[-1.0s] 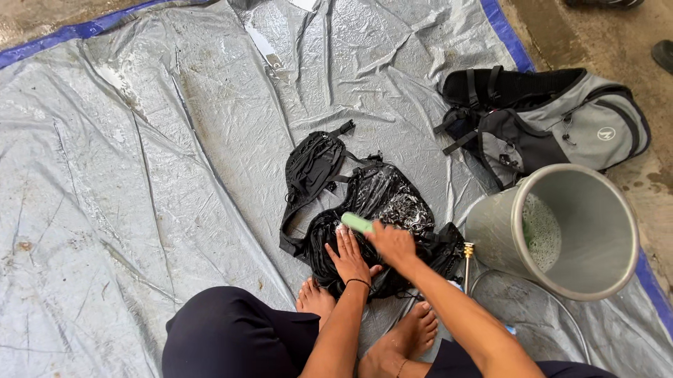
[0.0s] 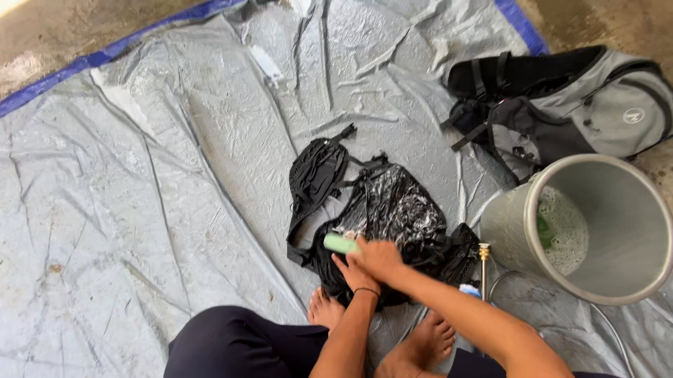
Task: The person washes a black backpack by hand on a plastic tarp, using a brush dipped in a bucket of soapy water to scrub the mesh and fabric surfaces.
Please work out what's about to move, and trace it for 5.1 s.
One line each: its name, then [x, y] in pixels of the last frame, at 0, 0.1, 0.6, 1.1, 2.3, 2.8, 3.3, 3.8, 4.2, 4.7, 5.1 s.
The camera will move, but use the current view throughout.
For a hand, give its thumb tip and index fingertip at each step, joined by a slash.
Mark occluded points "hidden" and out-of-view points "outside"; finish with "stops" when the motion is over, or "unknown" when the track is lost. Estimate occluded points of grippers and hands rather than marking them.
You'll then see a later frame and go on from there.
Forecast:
light green scrub brush: [343, 245] [352, 221] [375, 193] [341, 232] [372, 235] [414, 196] [397, 179] [370, 204] [413, 190] [577, 210] [501, 199]
left hand: [393, 268]/[361, 232] [392, 270]/[360, 235] [392, 272]/[361, 236] [396, 280]/[375, 252] [400, 274]/[380, 254] [378, 262]/[348, 223] [382, 263]/[344, 225] stops
right hand: [348, 257]/[359, 240] [362, 233]/[372, 218] [373, 203]/[390, 207] [352, 255]/[363, 240] [375, 242]/[394, 242] [414, 205]/[428, 219] [392, 185]/[410, 200] [369, 221]/[386, 224] [410, 205]/[442, 205] [578, 215]/[605, 239] [552, 230]/[562, 243]

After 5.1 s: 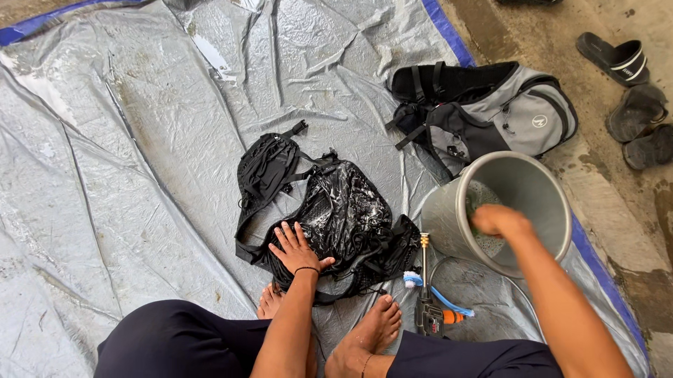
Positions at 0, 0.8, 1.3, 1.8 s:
light green scrub brush: [438, 195] [344, 182] [328, 181] [351, 165]
right hand: [479, 222]/[487, 233] [343, 193]/[364, 188] [333, 196]/[348, 182] [349, 176]/[362, 182]

